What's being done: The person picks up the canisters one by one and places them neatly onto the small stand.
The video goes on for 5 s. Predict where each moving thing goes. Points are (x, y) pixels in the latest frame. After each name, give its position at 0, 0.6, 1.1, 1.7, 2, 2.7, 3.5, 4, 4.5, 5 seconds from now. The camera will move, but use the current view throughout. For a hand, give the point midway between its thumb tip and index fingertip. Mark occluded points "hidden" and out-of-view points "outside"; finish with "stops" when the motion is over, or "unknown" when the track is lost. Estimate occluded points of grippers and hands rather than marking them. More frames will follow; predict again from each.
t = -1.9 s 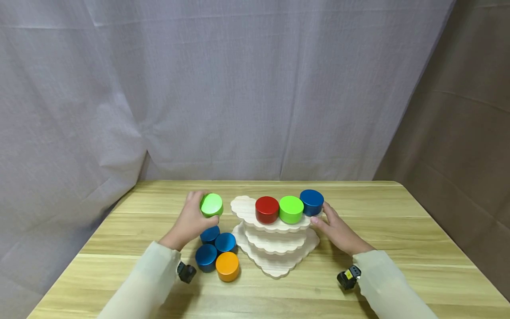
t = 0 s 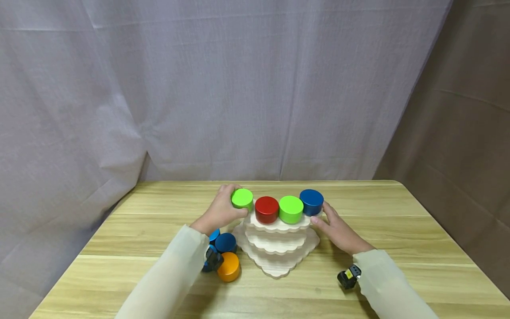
left hand: (254, 201) (254, 197) (237, 196) (220, 207) (216, 215) (213, 233) (217, 251) (220, 255) (221, 257) (216, 251)

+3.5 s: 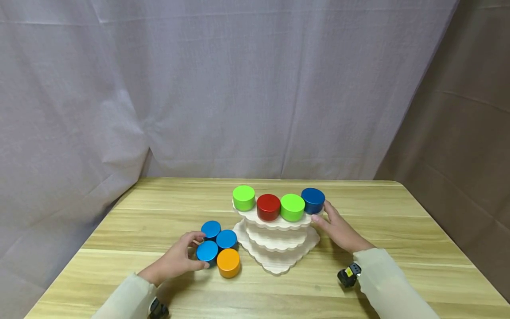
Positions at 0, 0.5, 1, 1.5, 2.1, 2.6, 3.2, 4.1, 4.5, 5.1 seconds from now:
metallic blue canister: (208, 253) (208, 254) (207, 253) (203, 248) (213, 237) (233, 235) (246, 237) (251, 234) (258, 230) (258, 230)
left hand: (217, 248) (221, 252) (221, 253) (217, 248) (227, 236) (245, 236) (257, 237) (263, 233) (261, 232) (245, 225)

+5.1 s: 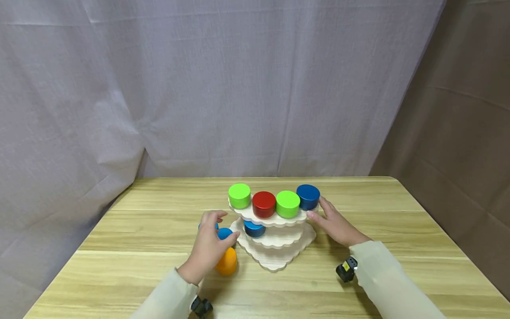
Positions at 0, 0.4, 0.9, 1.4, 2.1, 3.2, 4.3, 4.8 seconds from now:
metallic blue canister: (207, 228) (207, 228) (207, 228) (207, 228) (206, 228) (205, 222) (216, 219) (235, 233)
left hand: (242, 223) (227, 220) (217, 221) (215, 224) (218, 228) (216, 224) (227, 221) (245, 232)

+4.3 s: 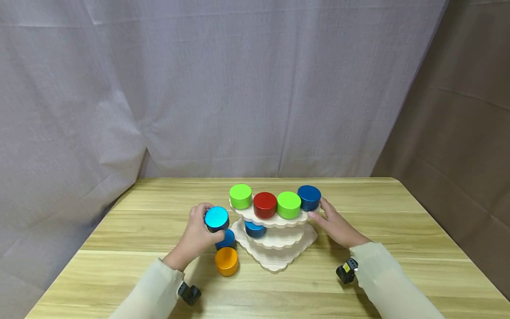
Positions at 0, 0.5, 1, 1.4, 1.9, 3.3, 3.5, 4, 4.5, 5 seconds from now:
metallic blue canister: (217, 220) (235, 232) (255, 243) (266, 245) (276, 244) (287, 236) stops
left hand: (228, 221) (245, 232) (266, 243) (277, 245) (285, 243) (293, 237) (295, 236) (296, 236) (286, 236) (264, 231)

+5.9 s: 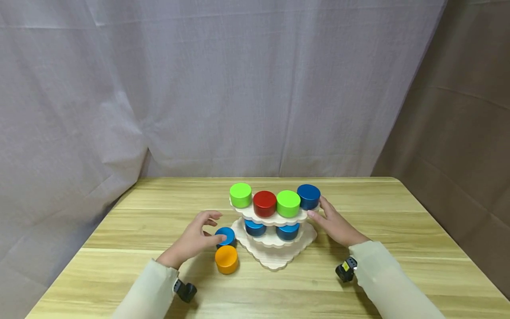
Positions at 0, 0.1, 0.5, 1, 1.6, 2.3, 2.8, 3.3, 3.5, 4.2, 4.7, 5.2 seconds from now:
metallic blue canister: (226, 237) (226, 237) (226, 237) (226, 237) (224, 236) (219, 234) (215, 230) (223, 227) (227, 227) (233, 230) (238, 231) (242, 233)
left hand: (233, 224) (232, 224) (227, 226) (228, 232) (235, 238) (231, 236) (227, 231) (234, 228) (238, 228) (244, 232) (250, 232) (252, 233)

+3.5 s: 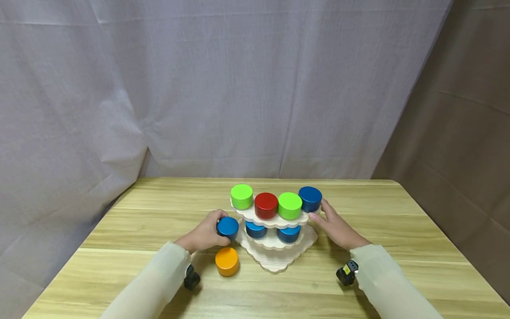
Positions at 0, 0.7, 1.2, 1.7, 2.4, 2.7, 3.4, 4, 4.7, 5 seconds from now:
metallic blue canister: (228, 229) (234, 232) (238, 233) (243, 235) stops
left hand: (238, 230) (245, 234) (251, 234) (252, 234) (251, 232) (244, 228) (239, 244) (238, 259) (241, 261) (243, 262)

